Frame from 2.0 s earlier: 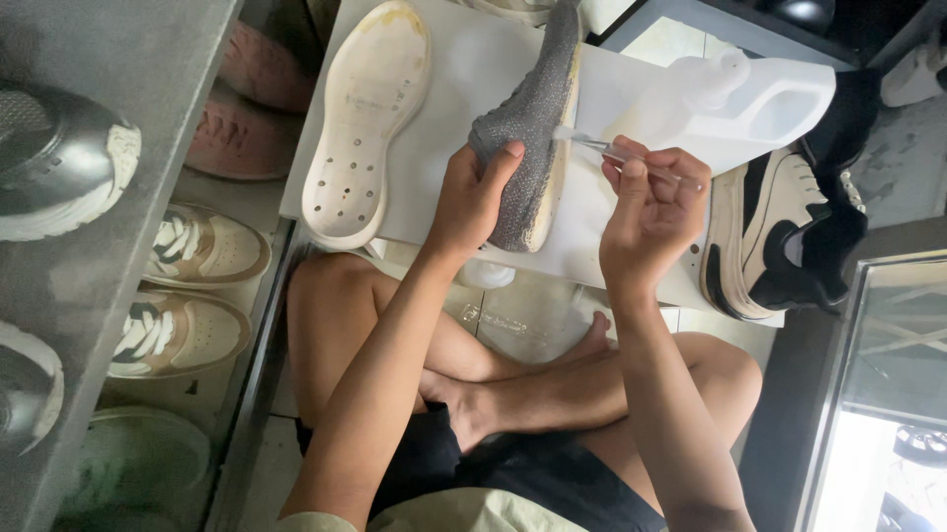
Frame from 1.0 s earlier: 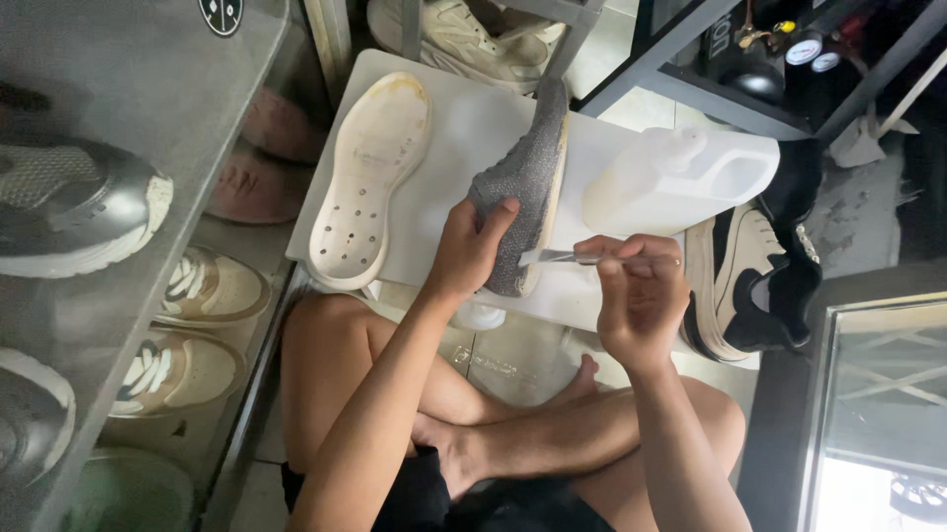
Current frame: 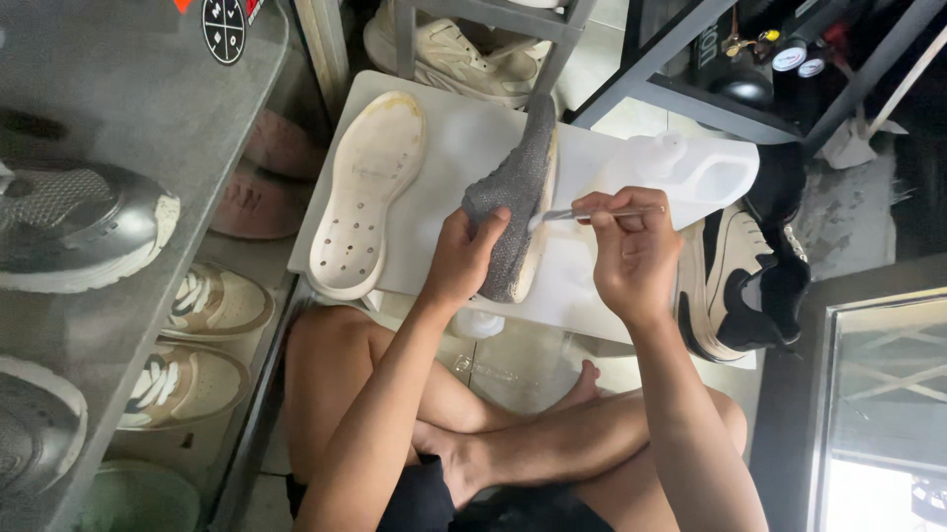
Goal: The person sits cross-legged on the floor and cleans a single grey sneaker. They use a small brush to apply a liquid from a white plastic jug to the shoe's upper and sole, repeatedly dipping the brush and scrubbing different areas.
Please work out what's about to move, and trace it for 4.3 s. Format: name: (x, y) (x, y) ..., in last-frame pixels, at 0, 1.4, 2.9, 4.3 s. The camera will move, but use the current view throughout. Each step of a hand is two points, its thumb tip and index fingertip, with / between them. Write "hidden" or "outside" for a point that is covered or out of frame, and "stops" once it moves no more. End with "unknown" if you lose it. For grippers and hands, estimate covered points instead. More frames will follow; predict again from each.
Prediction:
small clear-handled brush: (595, 213) (592, 246) (776, 143) (695, 136)
right hand: (601, 218)/(609, 217) (598, 253)/(603, 257) (812, 142)/(793, 147) (705, 124)/(687, 135)

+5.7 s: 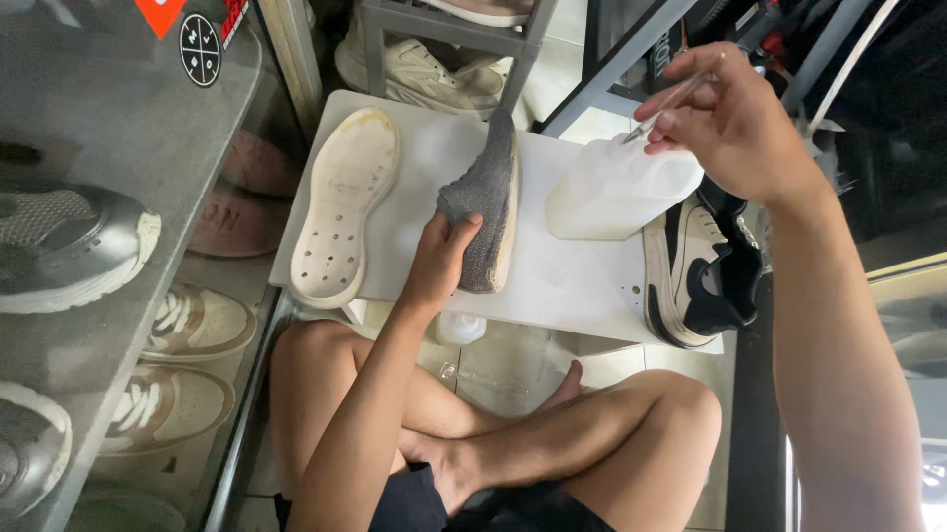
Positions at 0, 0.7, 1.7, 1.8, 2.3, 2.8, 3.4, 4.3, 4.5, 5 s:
small clear-handled brush: (669, 103) (699, 111) (625, 189) (591, 216) (551, 258) (548, 262) (559, 262) (560, 243) (559, 234) (555, 296)
left hand: (479, 221)/(487, 202) (479, 222)/(488, 205) (483, 228)/(486, 213) (487, 228)/(486, 220) stops
right hand: (675, 114)/(671, 92) (716, 111)/(717, 102) (647, 182)/(645, 181) (611, 218)/(612, 208) (563, 264)/(571, 251) (556, 267)/(564, 255) (564, 269)/(574, 259) (565, 244)/(581, 238) (564, 233)/(579, 232) (557, 299)/(570, 296)

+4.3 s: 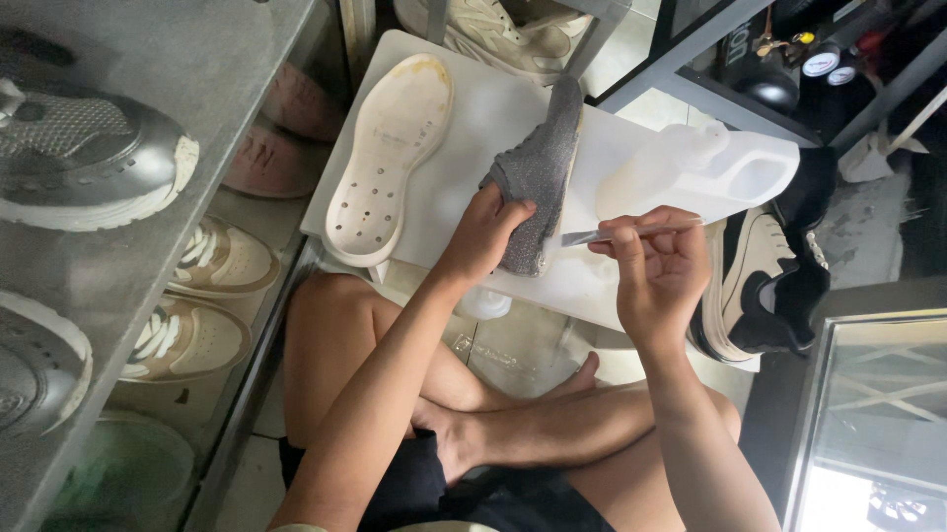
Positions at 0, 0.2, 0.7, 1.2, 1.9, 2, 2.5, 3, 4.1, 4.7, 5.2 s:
small clear-handled brush: (621, 232) (623, 222) (607, 289) (609, 285) (606, 270) (606, 270) (618, 247) (631, 222) (579, 278) (575, 309) (589, 277)
right hand: (627, 234)/(645, 229) (629, 222)/(644, 223) (608, 292)/(623, 292) (594, 294)/(611, 295) (610, 282)/(631, 279) (613, 279)/(634, 277) (627, 252)/(644, 251) (644, 226)/(655, 229) (596, 301)/(602, 318) (582, 318)/(577, 341) (605, 287)/(625, 292)

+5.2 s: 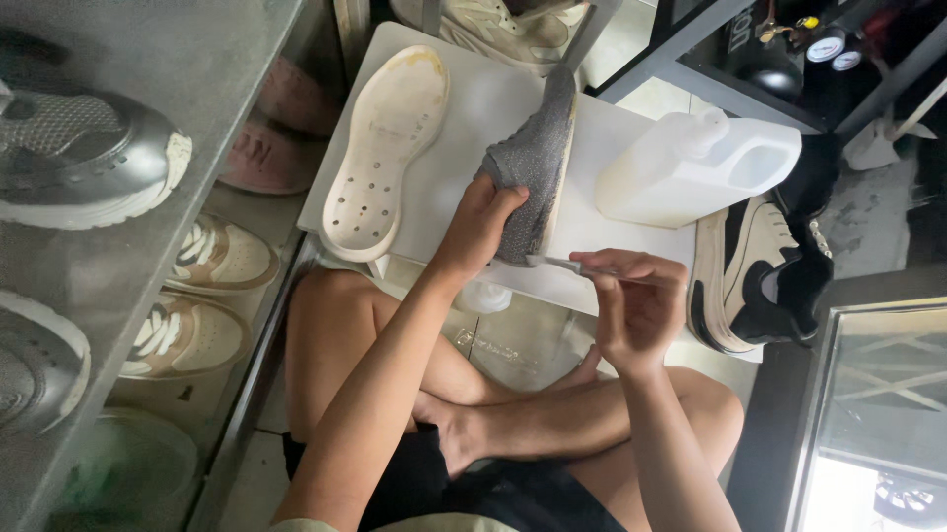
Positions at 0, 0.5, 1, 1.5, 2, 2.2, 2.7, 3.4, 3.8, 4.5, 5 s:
grey knit sneaker: (534, 167) (532, 167) (530, 167) (525, 168) (523, 148) (538, 147) (514, 159) (499, 162) (565, 144) (609, 63) (567, 110)
small clear-handled brush: (586, 269) (610, 212) (611, 170) (809, 108) (768, 82) (752, 105) (737, 115) (729, 125) (754, 123) (788, 100) (803, 102)
left hand: (529, 187)/(536, 185) (530, 191)/(535, 187) (524, 193)/(529, 182) (545, 246)/(549, 194) (535, 233)/(533, 148) (516, 227)/(530, 147) (445, 195)/(485, 156) (433, 214)/(479, 159) (494, 183)/(540, 121) (580, 112)/(596, 66) (553, 159)/(565, 131)
right hand: (602, 279)/(623, 283) (624, 217)/(644, 220) (611, 174)/(616, 170) (871, 109)/(855, 104) (802, 69)/(823, 49) (794, 73)/(774, 82) (752, 97)/(741, 104) (736, 116)/(721, 121) (762, 106)/(745, 125) (837, 88)/(836, 78) (853, 103)/(835, 106)

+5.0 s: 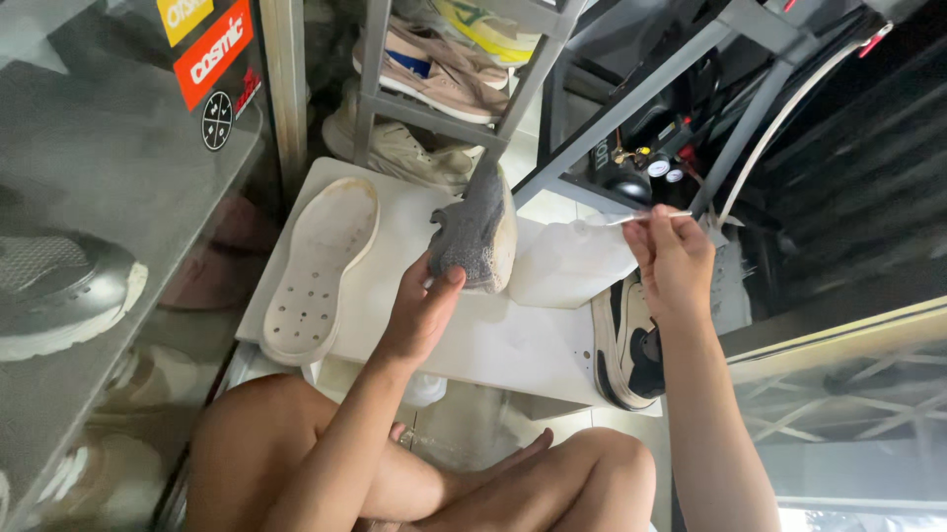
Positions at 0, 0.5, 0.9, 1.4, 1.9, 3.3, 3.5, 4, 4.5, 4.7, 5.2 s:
grey knit sneaker: (476, 233) (483, 242) (488, 248) (485, 257) (495, 281) (477, 286) (477, 286) (472, 283) stops
small clear-handled brush: (636, 217) (636, 225) (641, 236) (640, 244) (604, 277) (601, 289) (599, 289) (600, 247) (551, 244) (555, 247) (566, 248)
left hand: (470, 268)/(476, 247) (486, 285)/(493, 257) (489, 281)/(490, 250) (487, 278)/(491, 257) (489, 297)/(505, 289) (463, 281)/(489, 268) (458, 279)/(486, 267) (449, 267)/(475, 265) stops
right hand: (665, 218)/(657, 220) (662, 220)/(650, 242) (657, 227)/(646, 252) (660, 240)/(648, 254) (636, 280)/(638, 272) (613, 299)/(639, 281) (612, 299)/(636, 279) (620, 246)/(618, 238) (571, 224)/(561, 233) (571, 228)/(560, 235) (573, 232)/(571, 237)

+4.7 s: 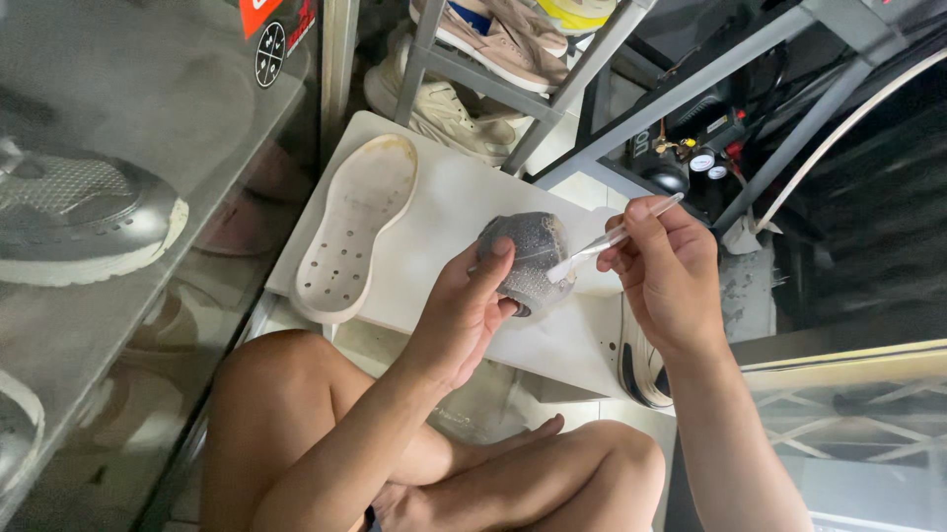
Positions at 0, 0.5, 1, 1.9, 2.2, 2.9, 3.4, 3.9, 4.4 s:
grey knit sneaker: (525, 263) (524, 260) (516, 258) (516, 251) (499, 240) (505, 248) (499, 244) (506, 244) (512, 243)
small clear-handled brush: (616, 235) (629, 237) (641, 230) (606, 188) (665, 202) (646, 256) (648, 262) (652, 271) (661, 278)
left hand: (511, 246)/(533, 245) (505, 241)/(529, 246) (490, 233)/(519, 230) (461, 220)/(501, 222) (452, 219)/(488, 208) (484, 237)/(507, 218) (488, 240)/(504, 219) (500, 248)/(510, 223) (505, 261)/(523, 238)
right hand: (637, 215)/(622, 222) (640, 220)/(636, 225) (658, 219)/(652, 221) (622, 188)/(625, 156) (660, 206)/(678, 188) (629, 257)/(655, 252) (632, 267)/(664, 264) (638, 272)/(667, 270) (654, 283)/(690, 288)

